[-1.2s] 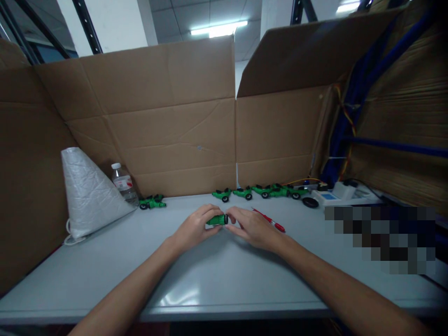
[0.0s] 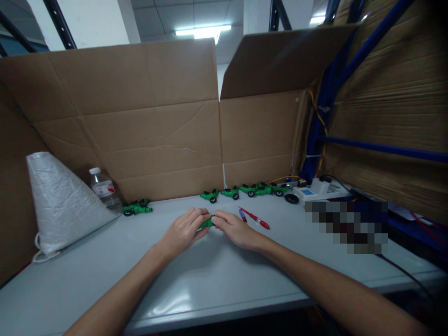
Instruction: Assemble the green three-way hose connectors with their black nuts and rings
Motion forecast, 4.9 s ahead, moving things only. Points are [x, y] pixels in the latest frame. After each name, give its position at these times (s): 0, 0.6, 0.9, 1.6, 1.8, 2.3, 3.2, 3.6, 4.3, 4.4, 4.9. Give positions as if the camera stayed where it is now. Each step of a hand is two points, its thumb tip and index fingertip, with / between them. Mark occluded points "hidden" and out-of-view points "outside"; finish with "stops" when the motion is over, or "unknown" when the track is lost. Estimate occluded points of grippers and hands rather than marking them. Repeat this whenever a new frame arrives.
green three-way hose connector: [206, 223] [204, 224] [204, 227] [208, 229] [210, 240] [210, 254] [199, 215] [201, 217] [201, 214] stops
left hand: [207, 230]/[211, 219] [215, 230]/[211, 222] [216, 232]/[211, 226] [217, 233]/[213, 228] [215, 236]/[213, 236] [215, 249]/[216, 253] [207, 215]/[206, 211] [206, 221]/[206, 210] [205, 221]/[206, 209] [204, 218]/[204, 205] [200, 206]/[198, 205]
right hand: [212, 218]/[218, 229] [214, 226]/[219, 227] [215, 225]/[223, 230] [216, 227]/[221, 227] [216, 230]/[222, 235] [217, 241]/[226, 247] [228, 221]/[231, 221] [230, 223]/[230, 223] [231, 210]/[231, 215] [230, 207]/[232, 211] [230, 214]/[229, 216]

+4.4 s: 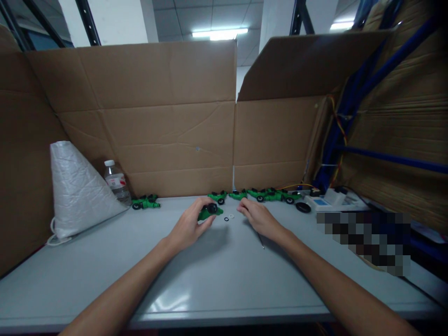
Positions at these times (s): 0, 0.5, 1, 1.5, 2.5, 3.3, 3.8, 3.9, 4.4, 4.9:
green three-way hose connector: [210, 212] [208, 212] [207, 204] [203, 210] [208, 214] [213, 218] [211, 217] [208, 215] [200, 213] [201, 213]
left hand: [214, 217]/[215, 205] [210, 205]/[208, 204] [205, 199]/[203, 203] [212, 209]/[203, 206] [217, 216]/[216, 203] [219, 224]/[220, 206] [218, 222]/[217, 212] [217, 220]/[215, 210] [201, 203]/[206, 206] [205, 201]/[209, 207]
right hand: [239, 209]/[241, 214] [238, 216]/[237, 218] [238, 213]/[240, 214] [232, 213]/[237, 214] [229, 210]/[234, 211] [226, 215]/[231, 215] [225, 214]/[230, 215] [226, 213]/[231, 215] [235, 217]/[234, 220] [234, 218]/[229, 214]

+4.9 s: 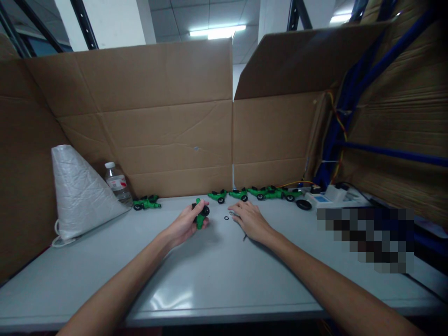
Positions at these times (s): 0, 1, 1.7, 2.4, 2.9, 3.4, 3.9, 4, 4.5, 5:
green three-way hose connector: [201, 213] [201, 210] [204, 213] [211, 213] [213, 213] [213, 210] [215, 211] [217, 212] [223, 217] [222, 216]
small white ring: [230, 214] [225, 215] [222, 212] [220, 215] hidden hidden hidden hidden hidden hidden
left hand: [204, 201]/[209, 206] [212, 212]/[211, 208] [213, 215]/[215, 211] [215, 217]/[219, 206] [216, 219]/[220, 205] [218, 216]/[221, 211] [219, 216]/[222, 217] [219, 216]/[222, 216] [207, 206]/[209, 204] [204, 205]/[205, 202]
right hand: [235, 217]/[230, 212] [226, 215]/[228, 215] [226, 215]/[223, 212] [223, 216]/[225, 217] [221, 217]/[225, 212] [220, 217]/[218, 215] [220, 215]/[217, 215] [221, 214]/[219, 215] [228, 208]/[224, 219] [227, 219]/[221, 218]

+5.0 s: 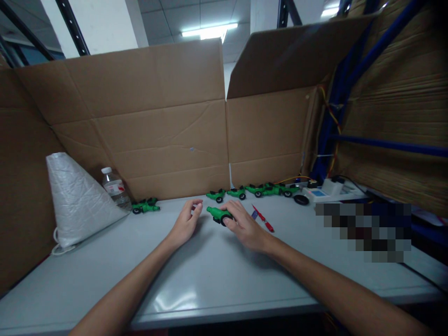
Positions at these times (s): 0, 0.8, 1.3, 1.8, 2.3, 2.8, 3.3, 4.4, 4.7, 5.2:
green three-way hose connector: [220, 216] [217, 221] [215, 227] [222, 221] [218, 222] [219, 222] [215, 219] [221, 219] stops
left hand: [201, 206]/[204, 202] [220, 225]/[221, 218] [220, 232]/[218, 225] [220, 223]/[221, 220] [220, 229]/[225, 217] [218, 229]/[226, 216] [219, 227]/[223, 213] [220, 229]/[222, 214] [222, 231]/[223, 215] [217, 226]/[217, 213]
right hand: [224, 219]/[219, 218] [226, 230]/[217, 216] [225, 236]/[216, 225] [225, 226]/[220, 217] [224, 222]/[219, 220] [225, 226]/[218, 224] [225, 217]/[218, 221] [224, 216]/[214, 210] [224, 220]/[217, 224] [223, 217]/[217, 204]

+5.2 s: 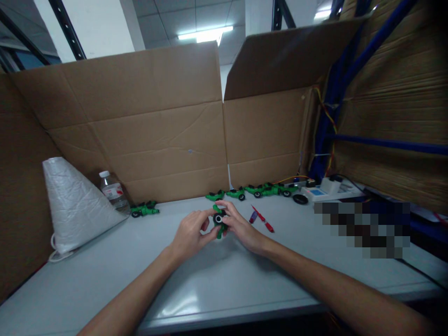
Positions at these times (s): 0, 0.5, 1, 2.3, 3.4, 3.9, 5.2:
green three-way hose connector: [220, 220] [212, 214] [216, 216] [214, 224] [217, 213] [217, 217] [218, 213]
small white ring: [218, 218] [203, 211] [209, 219] hidden hidden [211, 219] hidden
left hand: [217, 228]/[217, 215] [210, 218]/[206, 208] [219, 225]/[213, 214] [214, 214]/[217, 216] [217, 227]/[219, 214] stops
right hand: [223, 219]/[217, 205] [223, 214]/[223, 210] [224, 212]/[229, 221] stops

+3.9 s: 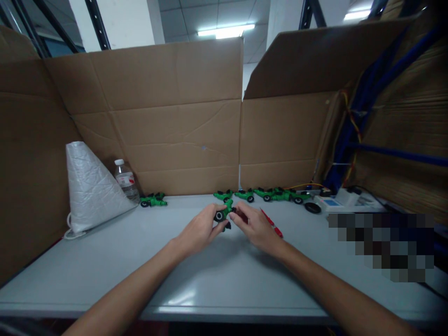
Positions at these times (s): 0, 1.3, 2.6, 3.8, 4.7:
left hand: [226, 224]/[226, 210] [224, 225]/[227, 214] [227, 213]/[226, 208] [225, 216]/[223, 210] [224, 215]/[221, 211]

